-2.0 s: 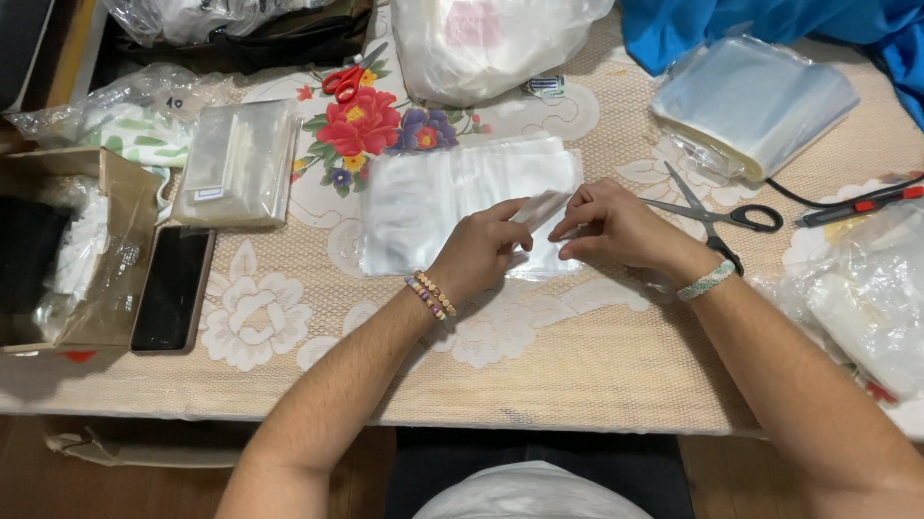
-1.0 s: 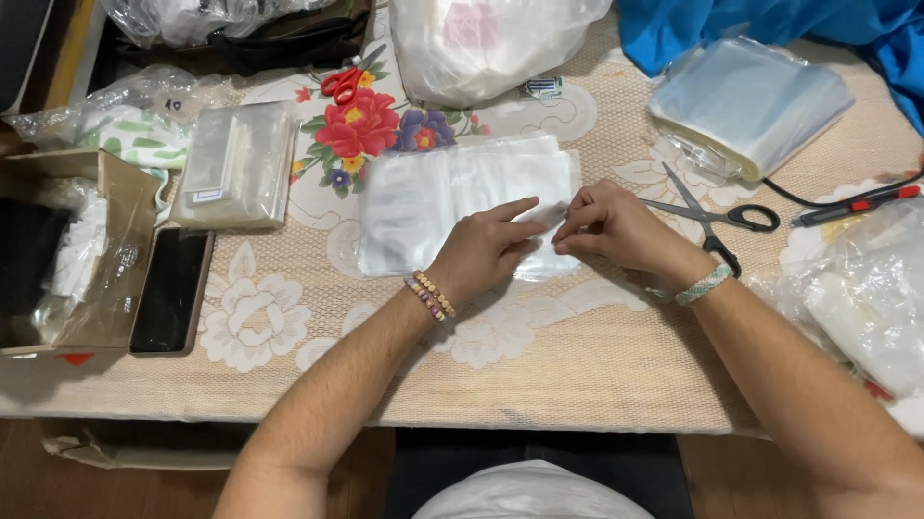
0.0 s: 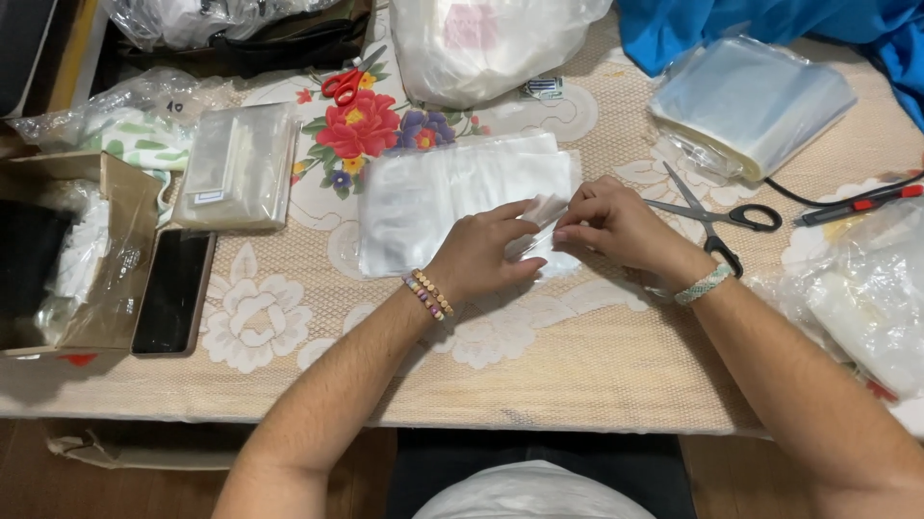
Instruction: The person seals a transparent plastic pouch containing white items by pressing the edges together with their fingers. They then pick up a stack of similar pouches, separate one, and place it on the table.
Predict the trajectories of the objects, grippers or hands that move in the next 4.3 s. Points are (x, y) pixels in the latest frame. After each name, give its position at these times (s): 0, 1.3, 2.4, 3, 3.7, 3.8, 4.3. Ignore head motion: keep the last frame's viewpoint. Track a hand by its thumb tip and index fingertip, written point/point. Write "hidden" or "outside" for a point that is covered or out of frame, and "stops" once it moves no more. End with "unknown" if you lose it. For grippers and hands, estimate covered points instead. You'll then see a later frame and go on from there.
left hand: (537, 259)/(537, 230) (520, 246)/(535, 234) (529, 239)/(533, 233) (532, 243)/(523, 240) (534, 243)/(524, 236) (531, 237)/(524, 217) (537, 246)/(541, 238)
right hand: (559, 237)/(559, 228) (578, 198)/(580, 203) (572, 209)/(574, 202) (564, 244)/(571, 222) (555, 236)/(558, 226) (554, 225)/(556, 221) (563, 261)/(559, 233)

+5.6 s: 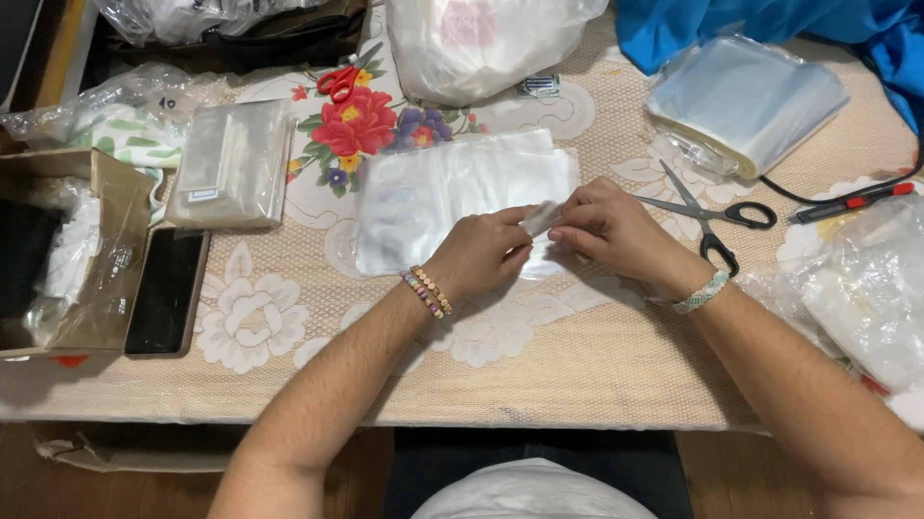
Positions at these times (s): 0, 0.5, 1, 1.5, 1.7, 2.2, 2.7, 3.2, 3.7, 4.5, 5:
right hand: (550, 235)/(556, 237) (558, 259)/(558, 240) (554, 228)/(558, 222) (558, 260)/(559, 243) (556, 245)/(559, 237) (562, 237)/(578, 240) (554, 257)/(563, 232) (553, 240)/(561, 234) (557, 263)/(559, 234) (559, 212)/(561, 203) (560, 255)/(558, 231)

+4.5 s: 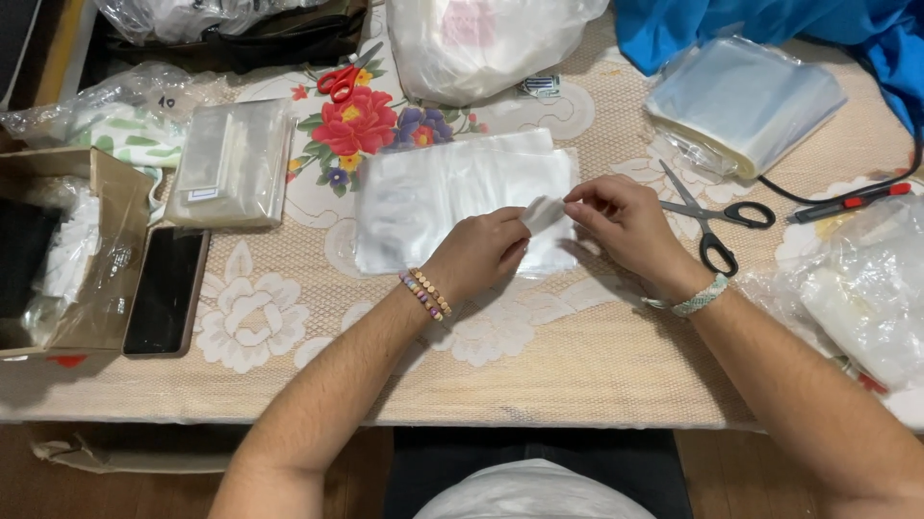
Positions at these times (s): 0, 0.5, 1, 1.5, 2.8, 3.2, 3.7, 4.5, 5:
left hand: (522, 245)/(528, 241) (520, 248)/(532, 243) (519, 258)/(530, 244) (522, 247)/(515, 244) (523, 248)/(536, 242) (522, 261)/(533, 237) (524, 244)/(531, 236) (531, 263)/(535, 239) (512, 241)/(524, 225)
right hand: (560, 212)/(562, 203) (560, 256)/(558, 232) (560, 231)/(559, 223) (573, 250)/(570, 220) (568, 257)/(564, 225) (561, 226)/(561, 219) (569, 206)/(560, 184) (554, 243)/(555, 234) (563, 262)/(559, 235)

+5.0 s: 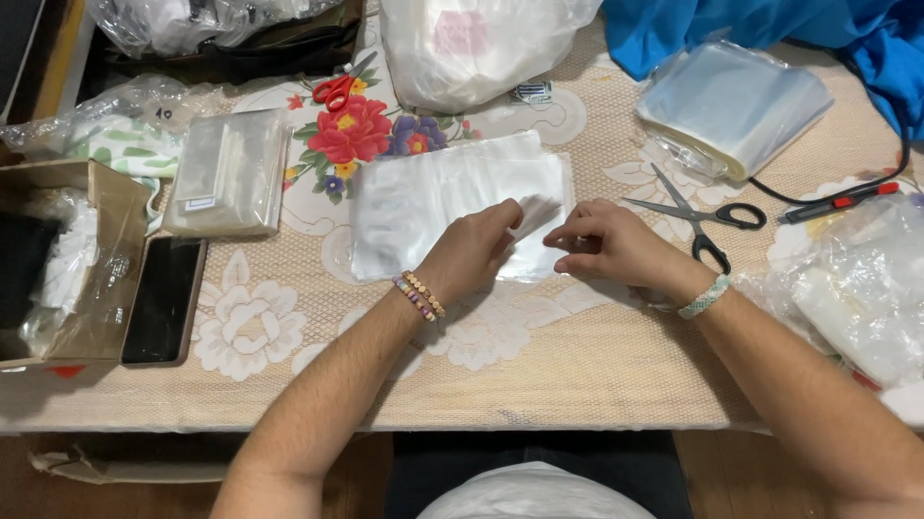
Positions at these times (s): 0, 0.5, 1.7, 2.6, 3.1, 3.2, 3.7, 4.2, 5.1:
left hand: (506, 244)/(518, 228) (519, 259)/(520, 246) (514, 252)/(520, 248) (516, 263)/(520, 250) (505, 246)/(520, 237) (508, 247)/(527, 242) (520, 261)/(523, 244) (507, 253)/(529, 235) (506, 254)/(524, 237)
right hand: (557, 264)/(553, 238) (550, 242)/(548, 233) (553, 227)/(551, 219) (546, 240)/(546, 232) (562, 259)/(560, 239) (561, 263)/(555, 235) (547, 238)/(549, 228) (562, 263)/(557, 234) (563, 260)/(563, 245)

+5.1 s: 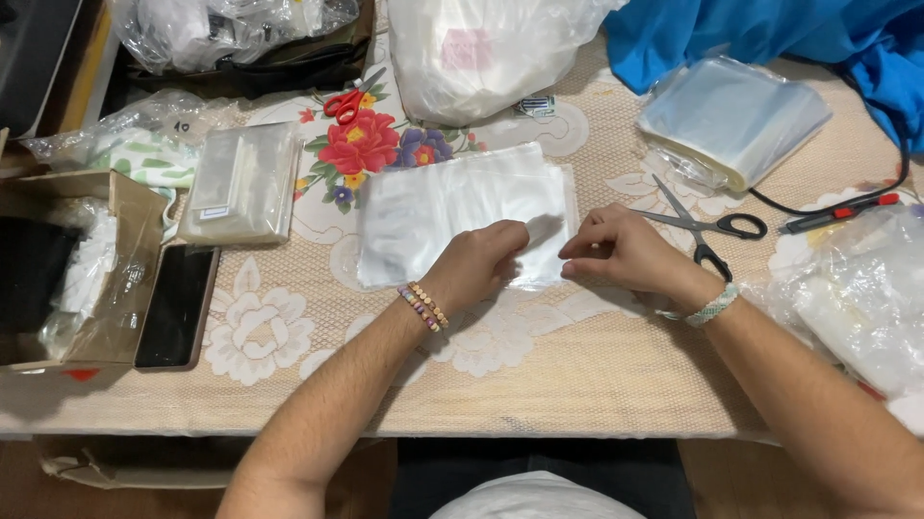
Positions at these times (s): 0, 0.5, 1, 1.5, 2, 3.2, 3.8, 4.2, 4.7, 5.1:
left hand: (510, 263)/(528, 246) (525, 273)/(529, 256) (513, 261)/(535, 246) (529, 273)/(528, 258) (514, 252)/(525, 241) (527, 252)/(531, 247) (534, 273)/(539, 249) (525, 266)/(534, 250) (522, 255)/(547, 242) (531, 271)/(536, 260)
right hand: (566, 268)/(566, 254) (549, 253)/(549, 245) (564, 277)/(560, 247) (550, 254)/(552, 244) (568, 256)/(568, 240) (557, 244)/(555, 231) (556, 258)/(556, 246) (557, 240)/(554, 231) (561, 271)/(560, 248) (553, 250)/(555, 241)

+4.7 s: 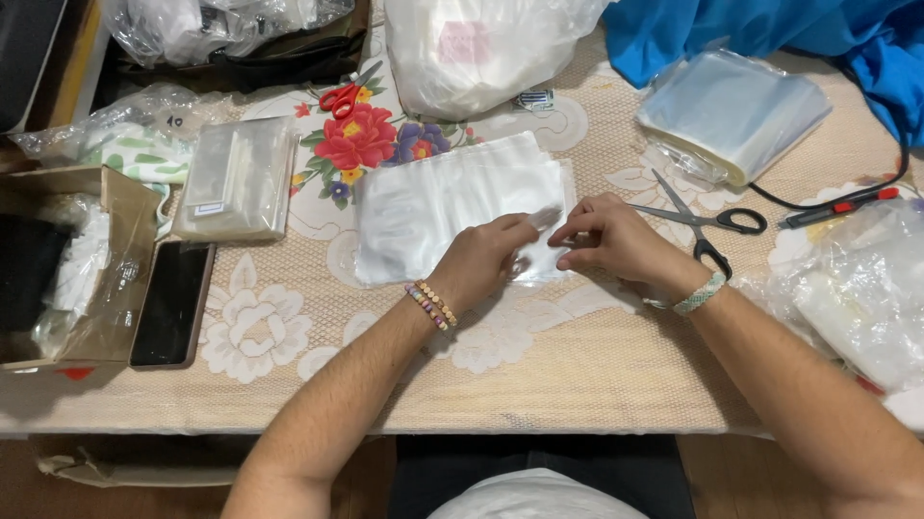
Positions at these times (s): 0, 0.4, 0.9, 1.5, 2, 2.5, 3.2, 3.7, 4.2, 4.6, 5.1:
left hand: (521, 251)/(546, 237) (530, 266)/(535, 256) (522, 263)/(533, 255) (523, 252)/(534, 239) (537, 268)/(542, 248) (528, 250)/(532, 245) (527, 251)/(520, 250) (516, 244)/(528, 230) (529, 254)/(534, 247) (525, 246)/(530, 240) (524, 245)/(527, 242)
right hand: (560, 266)/(560, 243) (553, 245)/(555, 236) (560, 267)/(559, 241) (563, 241)/(561, 227) (554, 260)/(557, 249) (555, 250)/(556, 225) (557, 266)/(563, 233) (554, 265)/(555, 247) (556, 248)/(556, 247) (552, 255)/(557, 250) (549, 262)/(552, 253)

